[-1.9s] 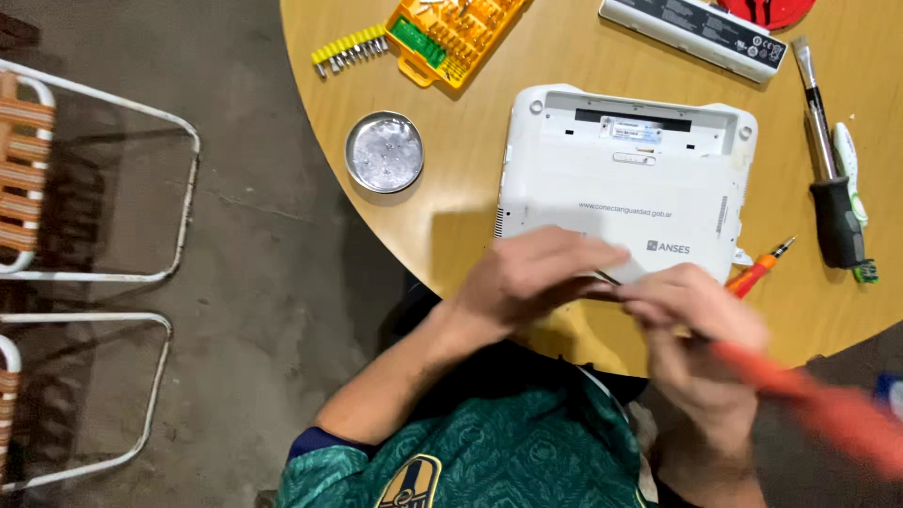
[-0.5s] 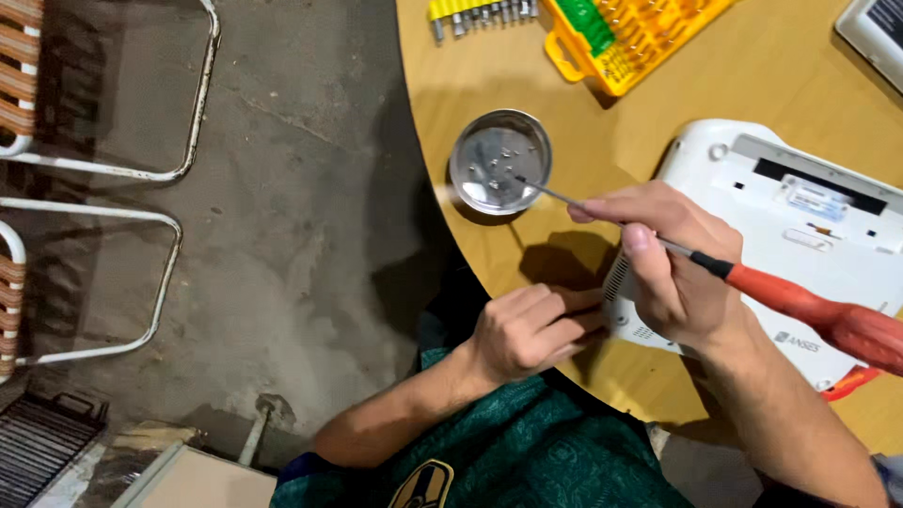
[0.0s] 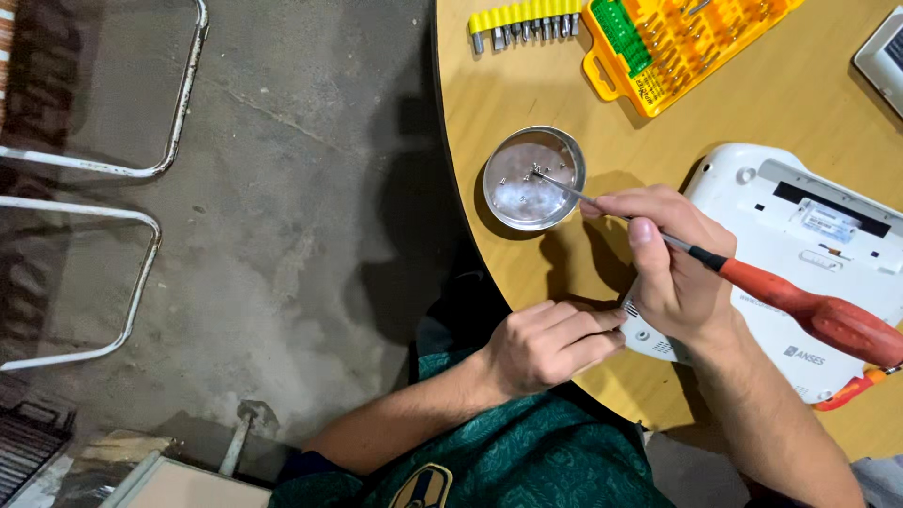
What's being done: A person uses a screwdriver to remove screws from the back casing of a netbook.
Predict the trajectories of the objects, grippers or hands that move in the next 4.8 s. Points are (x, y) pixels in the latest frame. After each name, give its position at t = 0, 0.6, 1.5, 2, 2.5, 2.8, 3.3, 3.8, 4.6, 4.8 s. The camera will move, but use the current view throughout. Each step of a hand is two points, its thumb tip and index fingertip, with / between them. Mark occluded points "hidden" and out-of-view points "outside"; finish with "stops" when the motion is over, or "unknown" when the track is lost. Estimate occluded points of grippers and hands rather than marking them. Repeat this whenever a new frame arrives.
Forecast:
long red-handled screwdriver: (720, 264) (781, 285) (822, 231) (817, 221) (819, 227) (807, 221) (780, 241) (795, 247) (792, 232) (803, 241)
left hand: (622, 336)/(619, 335) (633, 358)/(623, 344) (589, 225)/(593, 214) (600, 230)/(586, 195) (585, 224)/(584, 224) (559, 209)/(555, 200) (530, 205)/(527, 204) (528, 205)/(526, 207) (540, 205)/(536, 206) (537, 202)/(536, 203)
right hand: (642, 220)/(609, 203) (694, 239)/(645, 222) (754, 211)/(703, 206) (749, 201)/(699, 202) (748, 207)/(702, 206) (731, 196)/(682, 197) (695, 214)/(646, 203) (712, 221)/(661, 209) (708, 211)/(657, 197) (715, 216)/(667, 202)

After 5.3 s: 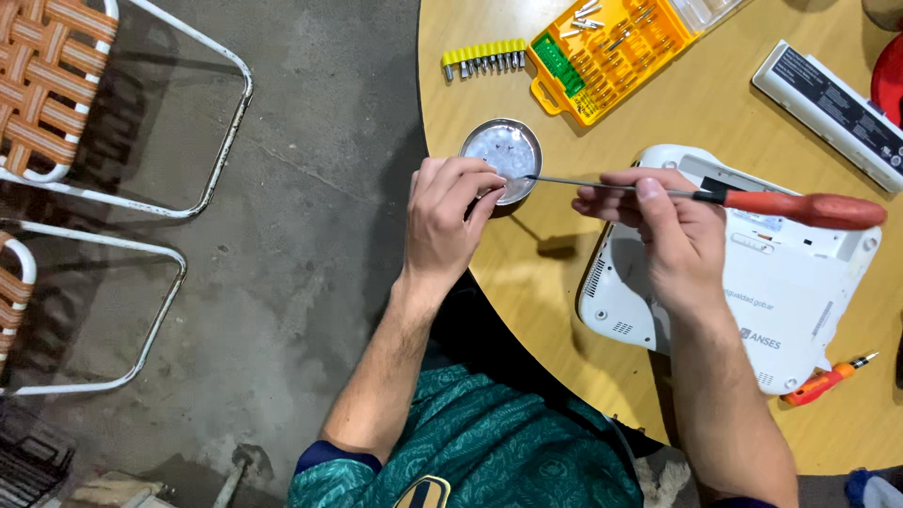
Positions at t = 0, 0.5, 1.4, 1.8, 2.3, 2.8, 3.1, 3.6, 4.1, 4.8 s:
long red-handled screwdriver: (717, 198) (716, 196) (825, 285) (861, 306) (899, 328) outside outside outside (797, 385) (734, 386)
tiny screw: (529, 176) (534, 193) (581, 226) (616, 245) (640, 264) (652, 271) (654, 274) (645, 298) (618, 319) (619, 312)
left hand: (502, 187)/(498, 184) (530, 204)/(531, 201) (576, 222)/(577, 219) (611, 243)/(615, 237) (642, 260)/(647, 252) (656, 274)/(658, 265) (661, 275)/(661, 269) (637, 301)/(630, 264) (554, 300)/(555, 294) (563, 300)/(564, 295)
right hand: (645, 183)/(607, 184) (645, 188)/(603, 188) (740, 259)/(685, 247) (772, 279)/(711, 262) (812, 301)/(745, 283) (830, 310)/(760, 289) (819, 304)/(751, 285) (830, 325)/(772, 316) (718, 351)/(685, 338) (654, 342)/(647, 334)

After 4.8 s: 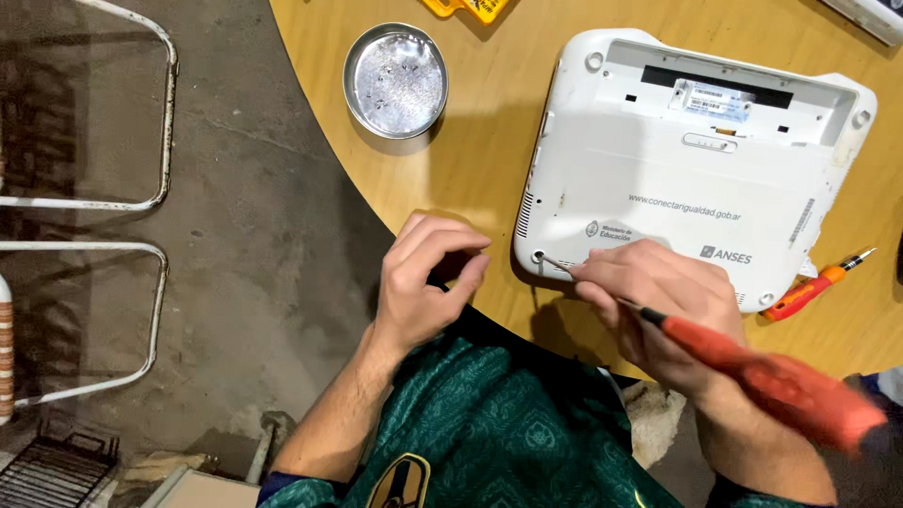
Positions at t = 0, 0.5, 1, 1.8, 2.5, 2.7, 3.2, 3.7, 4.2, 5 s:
long red-handled screwdriver: (670, 326) (645, 334) (619, 308) (602, 346) (619, 289) (678, 377) (640, 371) (799, 362) (721, 290) (551, 73)
left hand: (485, 249)/(484, 243) (547, 263)/(552, 264) (567, 298)/(580, 276) (559, 281)/(565, 307) (557, 282)/(565, 268) (564, 290)/(574, 275) (549, 280)/(573, 261) (450, 191)/(456, 191) (447, 196)/(458, 193) (435, 186)/(451, 194)
right hand: (579, 287)/(575, 278) (557, 314)/(555, 269) (573, 310)/(579, 294) (573, 317)/(568, 325) (600, 358)/(635, 282) (706, 489)/(689, 449) (658, 428)/(718, 450) outside/(839, 367) (808, 321)/(760, 285) (603, 58)/(629, 20)

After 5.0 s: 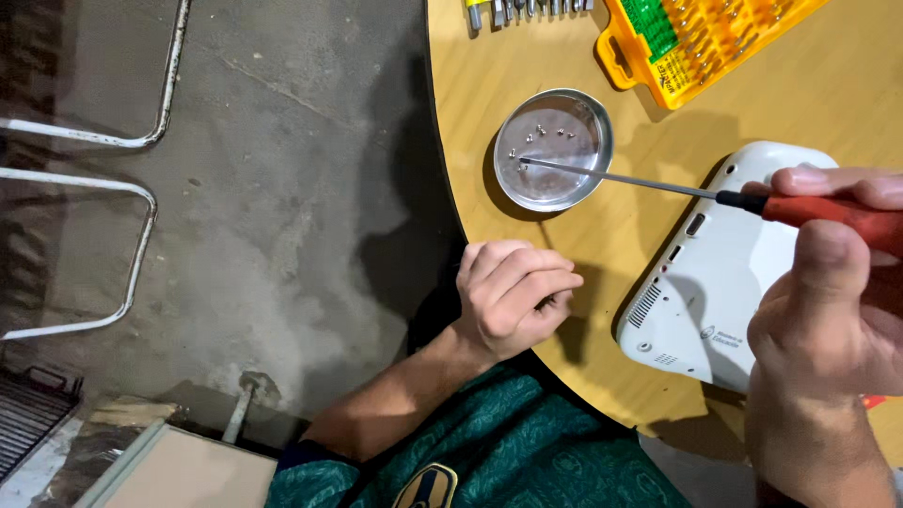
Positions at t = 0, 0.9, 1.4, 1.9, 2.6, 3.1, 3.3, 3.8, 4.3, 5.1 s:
long red-handled screwdriver: (748, 203) outside outside outside outside outside outside outside outside outside
tiny screw: (522, 164) (668, 318) (767, 378) (782, 390) (836, 420) (798, 407) (797, 406) (828, 412) (868, 429) (868, 429)
left hand: (557, 265)/(578, 280) (742, 396)/(742, 356) (890, 450)/(891, 443) (894, 451)/(895, 441) outside outside (877, 456)/outside (864, 431)/(877, 419) (859, 416)/(875, 419) (852, 417)/(868, 419)
right hand: (836, 223)/(874, 186) outside outside outside outside outside outside outside outside outside

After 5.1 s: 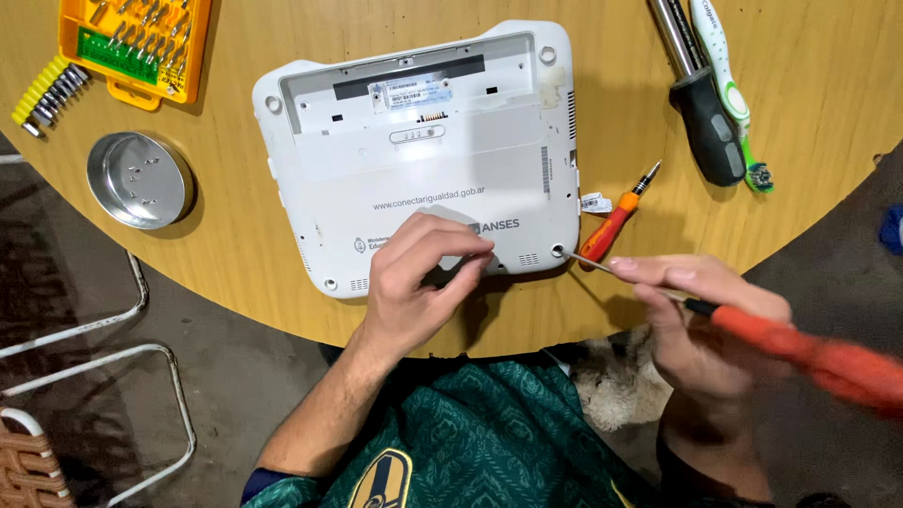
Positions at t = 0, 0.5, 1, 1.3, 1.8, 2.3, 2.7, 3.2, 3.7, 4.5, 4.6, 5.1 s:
long red-handled screwdriver: (717, 313) (656, 333) (663, 314) (653, 313) (639, 281) (657, 298) (643, 305) (662, 296) (682, 294) (805, 300) (822, 301) (775, 272)
left hand: (488, 251)/(488, 246) (581, 278)/(574, 263) (580, 263)/(581, 261) (584, 272)/(577, 260) (583, 268)/(584, 263) (586, 267)/(585, 269) (592, 280)/(565, 262) (604, 279)/(569, 262) (597, 287)/(597, 273) (560, 290)/(564, 246) (565, 298)/(570, 259) (399, 241)/(379, 240)
right hand: (638, 283)/(672, 276) (576, 280)/(615, 317) (627, 315)/(600, 282) (581, 306)/(603, 284) (585, 304)/(598, 266) (612, 304)/(604, 281) (589, 292)/(617, 274) (613, 306)/(609, 265) (621, 297)/(617, 276) (686, 273)/(696, 261) (700, 275)/(713, 262) (652, 267)/(663, 245)

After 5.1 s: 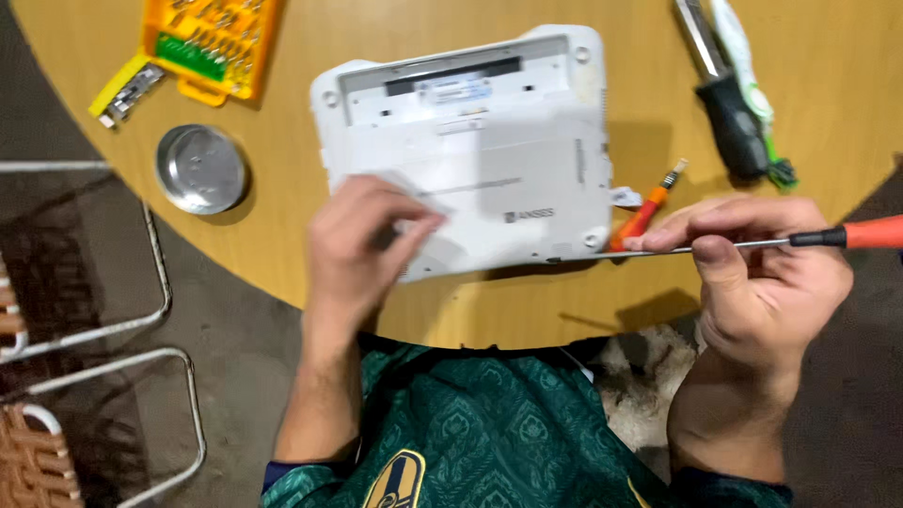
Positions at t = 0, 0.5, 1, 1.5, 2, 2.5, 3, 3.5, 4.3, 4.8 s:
long red-handled screwdriver: (818, 237) (454, 178) (319, 112) (231, 109) (247, 109) (299, 122) (259, 117) (256, 127) (508, 165) (696, 194)
tiny screw: hidden hidden hidden (251, 151) (251, 151) (251, 151) (251, 151) (250, 150) (389, 231) (475, 236)
left hand: (448, 221)/(429, 219) (318, 221)/(295, 226) (275, 223)/(272, 231) (262, 223)/(264, 231) (266, 221)/(267, 230) (256, 229)/(242, 227) (273, 226)/(267, 228) (285, 232)/(282, 236) (291, 260)/(288, 230) (425, 262)/(428, 254)
right hand: (696, 238)/(705, 220) (387, 213)/(402, 198) (277, 114)/(316, 126) (190, 103)/(224, 121) (209, 103)/(233, 123) (267, 120)/(284, 145) (207, 114)/(237, 131) (205, 121)/(231, 136) (483, 155)/(452, 190) (660, 183)/(606, 209)

